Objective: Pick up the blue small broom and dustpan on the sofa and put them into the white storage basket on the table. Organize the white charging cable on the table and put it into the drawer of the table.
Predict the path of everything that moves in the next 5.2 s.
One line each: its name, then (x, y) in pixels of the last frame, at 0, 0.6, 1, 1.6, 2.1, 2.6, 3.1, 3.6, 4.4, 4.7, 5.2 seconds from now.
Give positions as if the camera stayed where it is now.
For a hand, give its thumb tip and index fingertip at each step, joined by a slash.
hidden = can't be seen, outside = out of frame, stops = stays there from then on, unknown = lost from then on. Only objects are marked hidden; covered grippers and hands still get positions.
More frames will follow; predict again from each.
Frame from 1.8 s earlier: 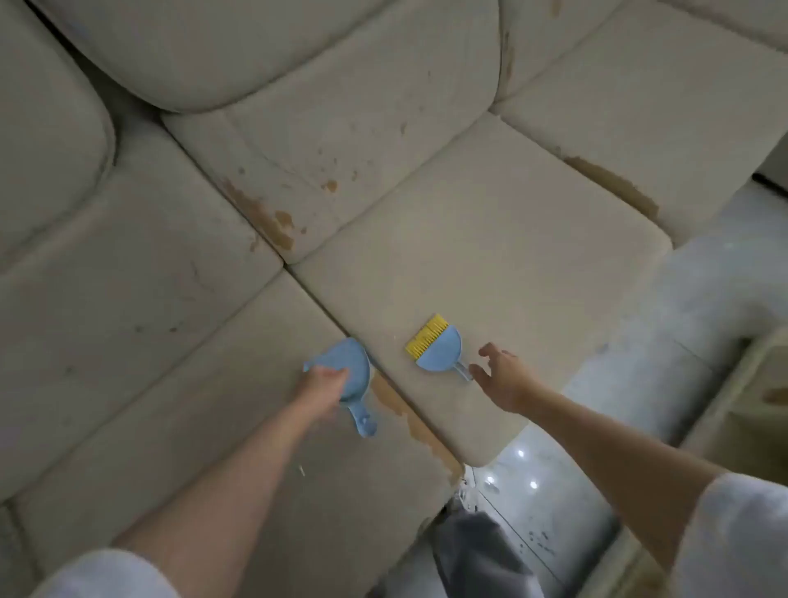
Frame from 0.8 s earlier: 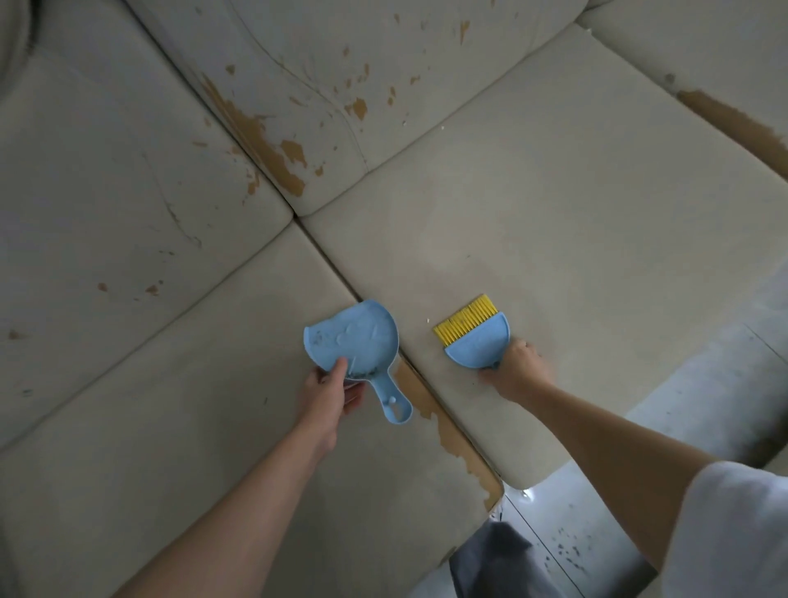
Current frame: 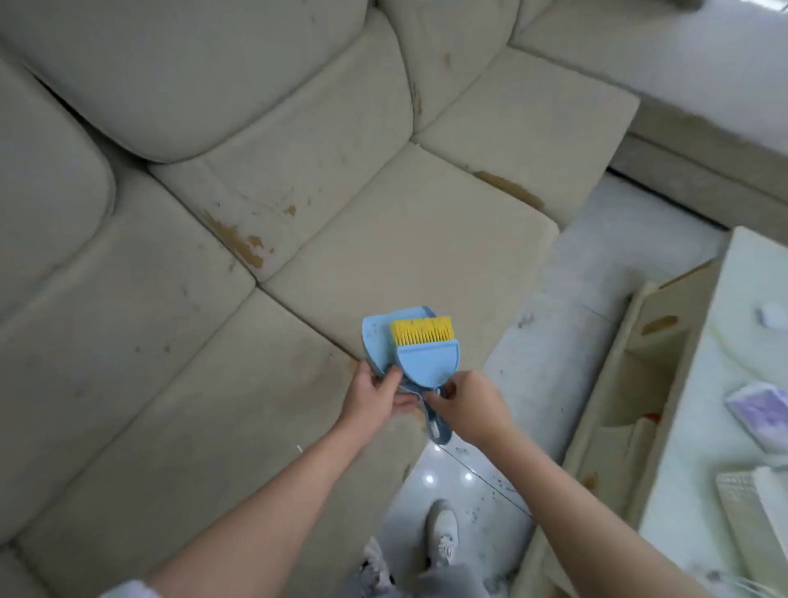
blue dustpan: (396, 342) (585, 438) (737, 531) outside outside outside outside outside outside stops
small blue brush with yellow bristles: (426, 351) (591, 446) (738, 535) outside outside outside outside outside outside stops
white storage basket: (760, 524) (760, 524) (760, 524) (760, 524) (760, 524) (775, 545) outside outside outside outside outside
left hand: (400, 367)/(397, 364) (598, 479)/(594, 457) (749, 582)/(743, 561) outside outside/(771, 449) outside/(781, 467) outside outside outside outside (765, 481)/(743, 461)
right hand: (429, 393)/(455, 408) (617, 505)/(618, 535) outside outside outside outside outside outside outside outside outside

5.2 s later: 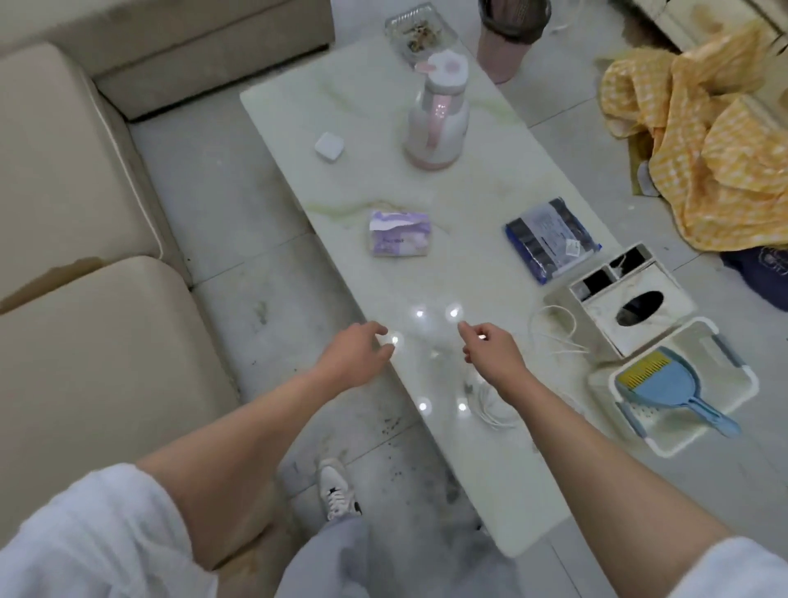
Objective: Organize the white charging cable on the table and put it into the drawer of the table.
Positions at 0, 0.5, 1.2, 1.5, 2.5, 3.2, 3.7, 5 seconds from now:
white charging cable: (523, 376) (523, 376) (523, 376) (523, 376) (511, 369) (470, 328) stops
white charger block: (329, 147) (329, 147) (336, 143) (331, 163) (443, 318) (424, 339) (419, 338) (400, 346)
purple tissue pack: (399, 233) (399, 233) (398, 225) (401, 212) (403, 188) stops
left hand: (392, 343)/(382, 329) (350, 262)/(349, 252) (343, 158)/(342, 139) (336, 176)/(333, 157) (438, 332)/(449, 320) (419, 363)/(444, 342) (418, 360)/(445, 343) (386, 372)/(424, 351)
right hand: (461, 322)/(461, 340) (444, 252)/(438, 282) (401, 227)/(405, 227) (401, 220)/(408, 220) (463, 365)/(518, 374) (422, 456)/(402, 449) (409, 407)/(410, 401) (364, 387)/(368, 385)

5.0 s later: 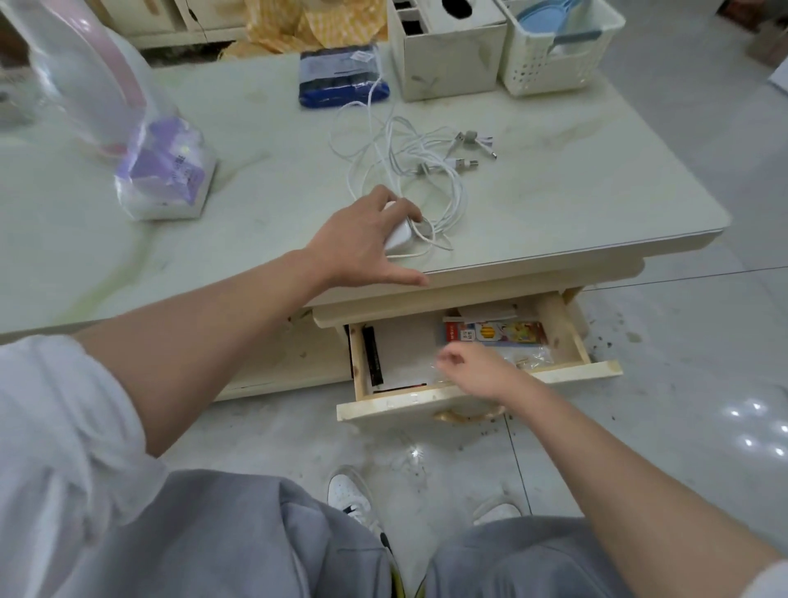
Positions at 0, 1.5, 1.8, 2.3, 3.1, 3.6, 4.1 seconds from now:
white charging cable: (412, 173) (497, 197) (477, 260) (462, 339) (472, 353) (474, 344) (457, 347)
white charger block: (396, 232) (530, 148) (435, 238) hidden hidden hidden hidden
left hand: (428, 278)/(417, 218) (601, 76)/(604, 93) (466, 239)/(453, 248) (433, 344)/(420, 360) (430, 383)/(429, 319) (438, 379)/(427, 341) (405, 365)/(412, 339)
right hand: (434, 363)/(431, 363) (449, 257)/(458, 270) (501, 286)/(509, 307) (486, 341)/(496, 330) (521, 367)/(549, 355) (512, 342)/(509, 339) (497, 318)/(504, 312)

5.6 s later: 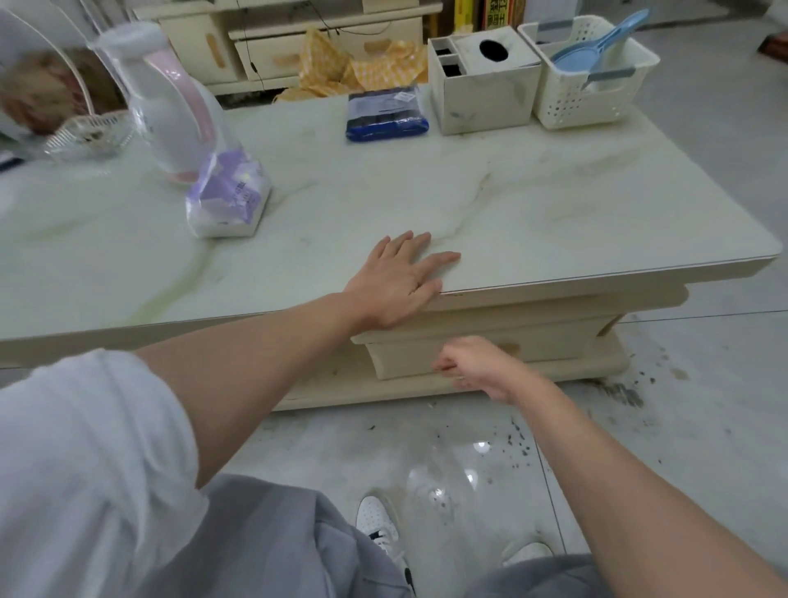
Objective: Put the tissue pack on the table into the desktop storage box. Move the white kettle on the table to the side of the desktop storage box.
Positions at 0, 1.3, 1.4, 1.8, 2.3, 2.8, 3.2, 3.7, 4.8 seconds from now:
purple tissue pack: (228, 194) (398, 17) outside (524, 22) (561, 4) (516, 17) (497, 48) stops
white storage box lid with oval slot: (494, 51) (494, 51) (494, 51) (494, 51) (491, 55) (474, 1) outside (493, 45) (490, 45)
left hand: (436, 280)/(452, 254) outside outside outside (536, 56)/(500, 72) outside/(487, 21) outside/(479, 14) (514, 42)/(506, 43) (186, 126)/(139, 133)
right hand: (442, 358)/(431, 358) outside outside outside/(528, 20) outside/(568, 0) (533, 4)/(538, 6) (507, 42)/(510, 46) (521, 38)/(528, 38) (382, 102)/(406, 103)

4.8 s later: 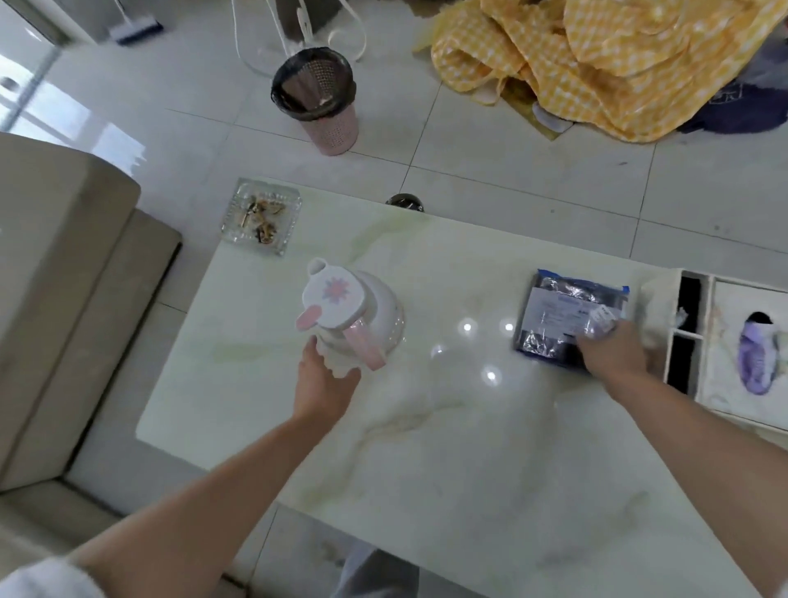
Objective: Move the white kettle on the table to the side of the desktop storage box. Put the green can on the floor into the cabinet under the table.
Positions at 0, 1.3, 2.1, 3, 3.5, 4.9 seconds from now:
blue pack of black trash bags: (570, 321) (416, 254) stops
white and pink kettle: (352, 314) (379, 336) (638, 289) (623, 291) (617, 291) (617, 291)
left hand: (364, 368)/(318, 335) (399, 361)/(369, 312) (640, 312)/(641, 247) (638, 313)/(648, 248) (616, 333)/(603, 257) outside
right hand: (573, 334)/(601, 329) (395, 386)/(393, 391) (623, 332)/(620, 332) outside outside outside

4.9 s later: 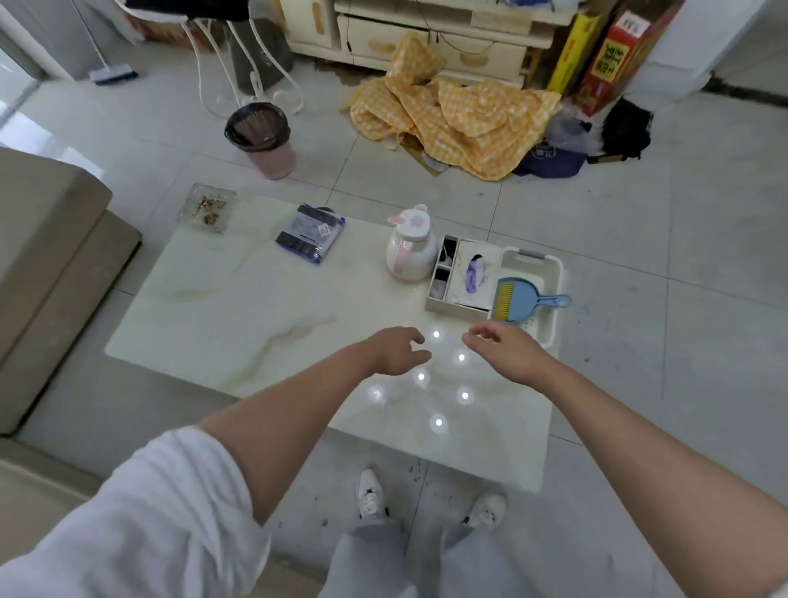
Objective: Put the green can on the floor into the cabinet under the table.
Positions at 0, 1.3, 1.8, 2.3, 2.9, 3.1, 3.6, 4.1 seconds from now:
left hand: (429, 354)/(418, 340) (607, 185)/(582, 187) (553, 130)/(531, 146) (479, 150)/(474, 170) (379, 155)/(369, 178) (352, 178)/(335, 201) (335, 211)/(316, 224) (337, 211)/(317, 220)
right hand: (463, 334)/(467, 332) (654, 132)/(634, 140) (575, 64)/(556, 79) (457, 79)/(448, 93) (353, 116)/(346, 129) (325, 149)/(320, 161) (296, 209)/(286, 220) (304, 214)/(300, 219)

